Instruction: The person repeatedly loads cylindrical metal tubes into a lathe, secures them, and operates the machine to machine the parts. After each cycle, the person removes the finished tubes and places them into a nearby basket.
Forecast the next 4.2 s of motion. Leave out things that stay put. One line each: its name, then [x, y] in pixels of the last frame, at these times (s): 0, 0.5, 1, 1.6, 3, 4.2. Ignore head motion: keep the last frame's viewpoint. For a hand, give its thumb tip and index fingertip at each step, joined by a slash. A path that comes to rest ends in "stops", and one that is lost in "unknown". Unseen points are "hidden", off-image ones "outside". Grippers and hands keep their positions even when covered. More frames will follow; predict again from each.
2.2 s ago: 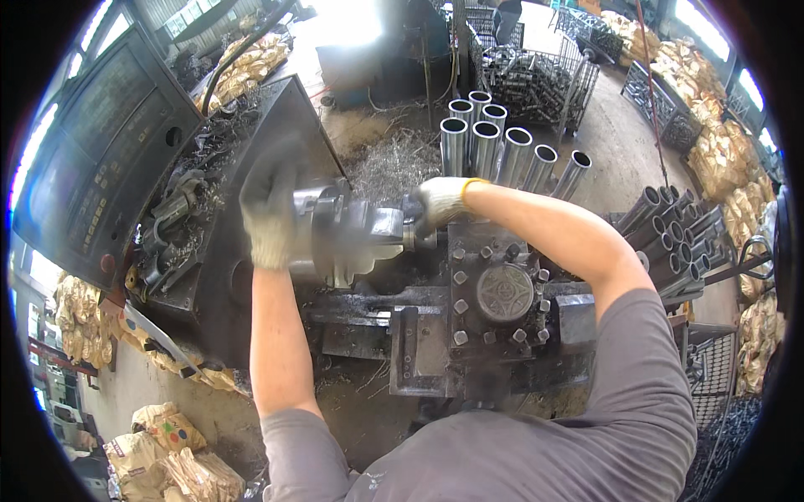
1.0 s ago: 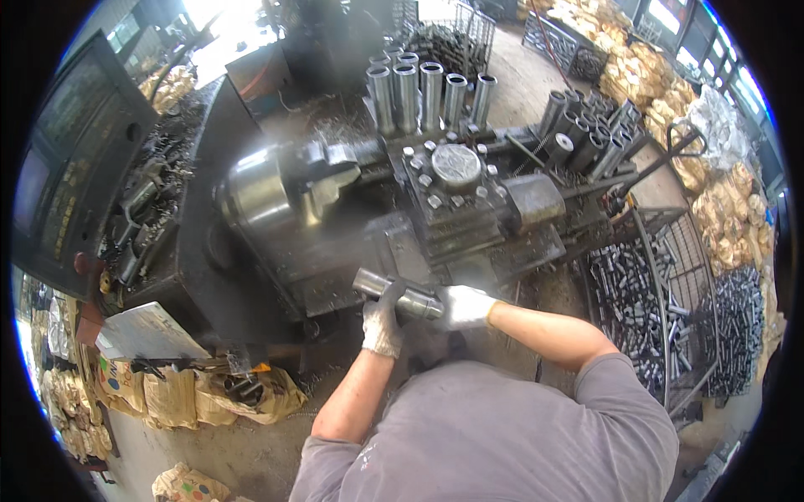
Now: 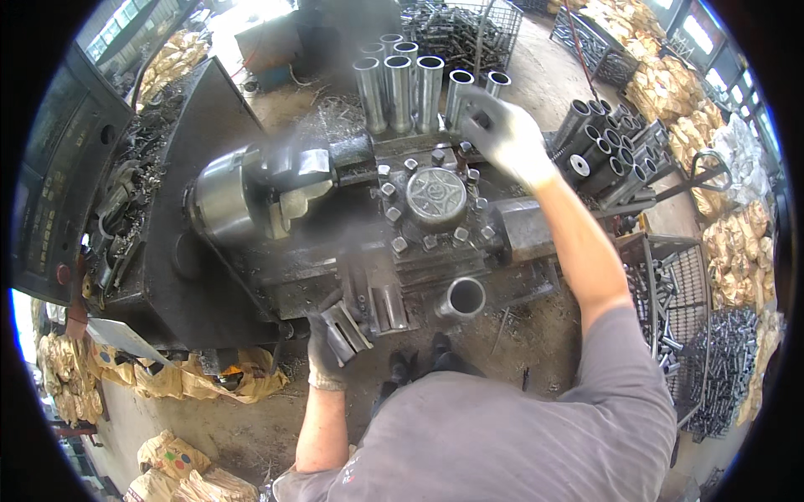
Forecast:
hollow steel tube: [457, 102] [359, 100] [327, 319] [302, 290] [345, 158] [353, 166]
metal half sleeve: [343, 331] [282, 276] [316, 322] [347, 306] hidden hidden
metal half sleeve: [387, 306] [387, 306] [393, 294] [347, 281] hidden hidden
left hand: [306, 314]/[341, 291] [314, 285]/[265, 246] [289, 290]/[319, 292] [381, 244]/[385, 237] [223, 375]/[236, 374] [383, 416]/[378, 411]
right hand: [465, 124]/[464, 100] [353, 118]/[353, 94] [386, 309]/[398, 284] [346, 316]/[323, 241] [366, 159]/[367, 130] [475, 316]/[477, 273]

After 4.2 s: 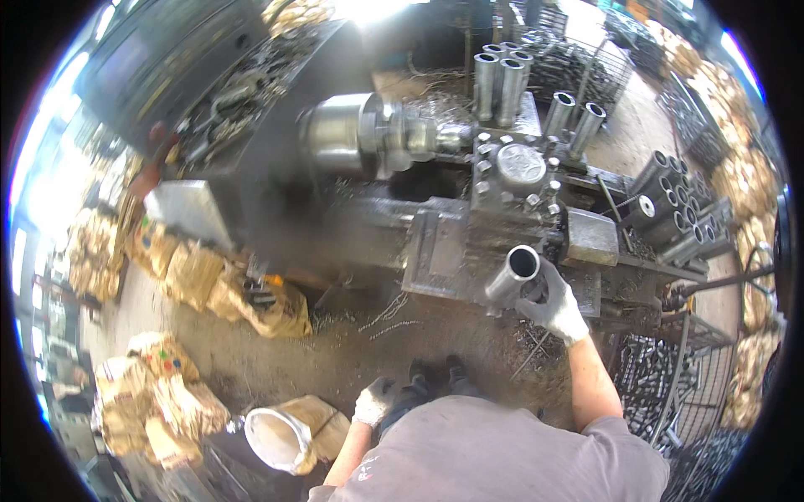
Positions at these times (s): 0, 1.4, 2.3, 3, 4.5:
hollow steel tube: [511, 275] outside outside stops
left hand: [394, 384]/[390, 379] outside unknown
right hand: [517, 302]/[530, 265] outside outside outside outside

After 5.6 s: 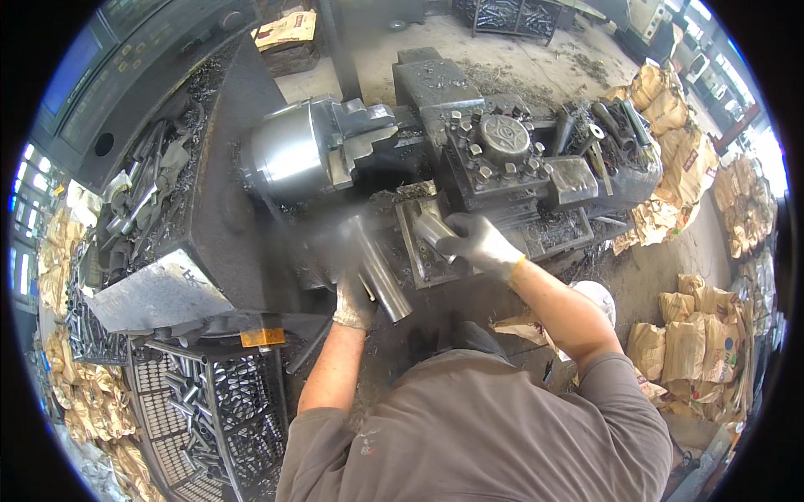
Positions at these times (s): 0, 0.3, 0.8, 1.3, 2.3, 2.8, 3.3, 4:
hollow steel tube: [376, 269] [400, 196] [429, 118] [396, 135] [384, 122] [384, 122] hidden hidden
metal half sleeve: [362, 274] [388, 202] [438, 124] hidden hidden hidden hidden hidden
metal half sleeve: [435, 233] [407, 193] [435, 116] hidden hidden hidden hidden hidden
left hand: [349, 242]/[373, 241] [369, 210]/[390, 199] [329, 293]/[328, 288] [263, 368]/[272, 361] [223, 141]/[191, 115] [296, 203]/[282, 194] [569, 500]/[578, 493] outside
right hand: [440, 242]/[440, 233] [397, 235]/[400, 196] [459, 124]/[446, 110] [422, 150]/[410, 128] [467, 272]/[455, 246] [441, 322]/[429, 309] outside outside

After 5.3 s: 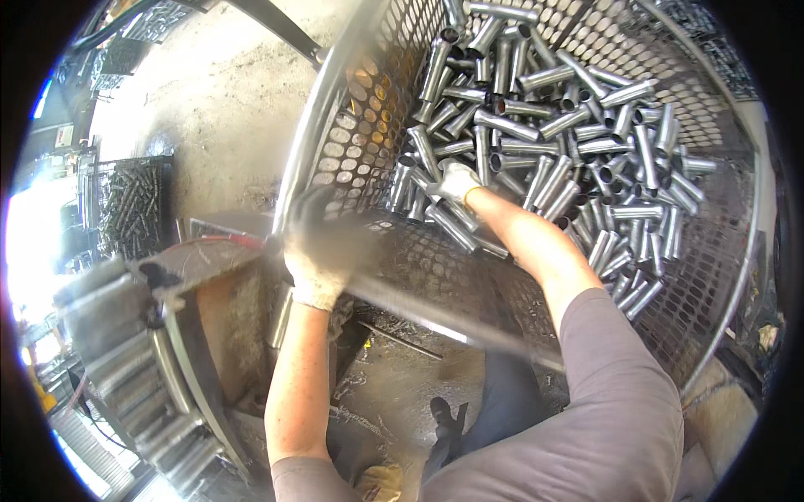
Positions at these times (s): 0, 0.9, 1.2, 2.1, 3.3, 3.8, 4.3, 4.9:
hollow steel tube: hidden hidden hidden outside [235, 501] outside outside outside
hollow steel tube: hidden [419, 169] [438, 165] outside outside stops
hollow steel tube: hidden hidden [460, 160] outside [178, 468] stops
left hand: [341, 214]/[328, 188] [343, 236]/[344, 222] [347, 211]/[348, 205] outside outside outside outside outside
right hand: [426, 191]/[442, 175] [427, 183]/[426, 172] [455, 173]/[456, 164] outside outside/[245, 499] outside/[200, 499] [239, 495]/[241, 494] outside

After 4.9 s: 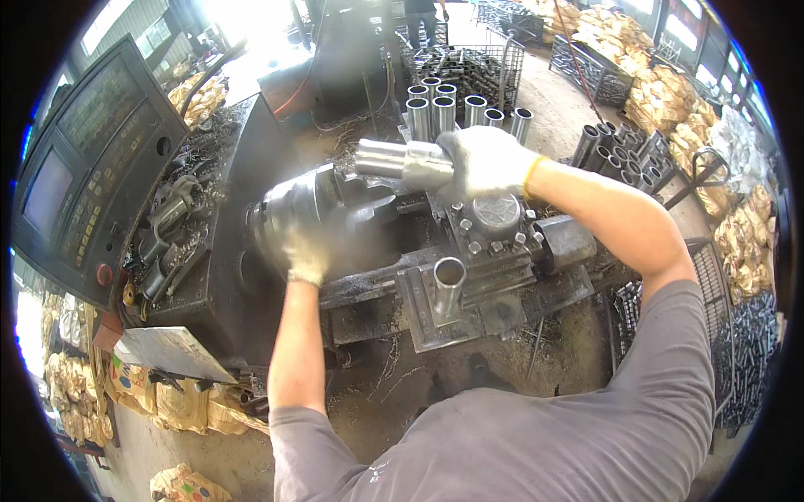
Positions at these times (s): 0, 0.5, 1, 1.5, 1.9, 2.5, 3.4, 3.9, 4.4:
hollow steel tube: [404, 162] [355, 323] [377, 323] [420, 331] [445, 339] [520, 303] stops
hollow steel tube: [447, 290] [447, 290] [447, 290] [447, 290] [447, 290] [414, 283] [381, 254] [403, 200] [388, 202]
metal half sleeve: [425, 179] [348, 328] [366, 330] [405, 334] [401, 350] [433, 331] [407, 283] hidden hidden
metal half sleeve: [427, 159] [359, 309] [376, 313] [416, 323] [424, 316] [439, 302] [418, 260] hidden hidden
left hand: [344, 210]/[315, 186] [312, 299]/[345, 280] [341, 297]/[370, 282] [415, 305]/[414, 310] [369, 324]/[400, 316] [428, 286]/[401, 266] [388, 273]/[399, 266] [327, 376]/[329, 372] [265, 405]/[278, 409]
right hand: [446, 199]/[451, 166] [417, 350]/[414, 344] [474, 339]/[475, 330] [433, 366]/[443, 364] [454, 378]/[452, 367] [511, 348]/[508, 328] [413, 315]/[401, 258] [427, 219]/[423, 206] [410, 216]/[409, 203]

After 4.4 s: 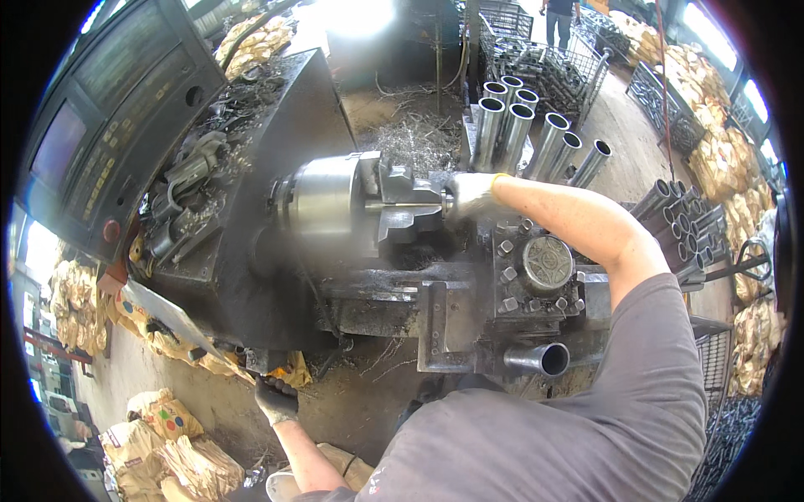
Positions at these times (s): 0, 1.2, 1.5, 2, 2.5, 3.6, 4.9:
hollow steel tube: [536, 360] [536, 360] [485, 403] outside outside hidden hidden
hollow steel tube: [427, 203] [443, 199] [443, 199] hidden hidden hidden hidden
left hand: [256, 373]/[267, 380] [395, 433]/[389, 428] [414, 474]/[406, 466] outside outside unknown
right hand: [447, 224]/[450, 207] [555, 362]/[563, 321] [477, 393]/[478, 390] outside outside outside unknown

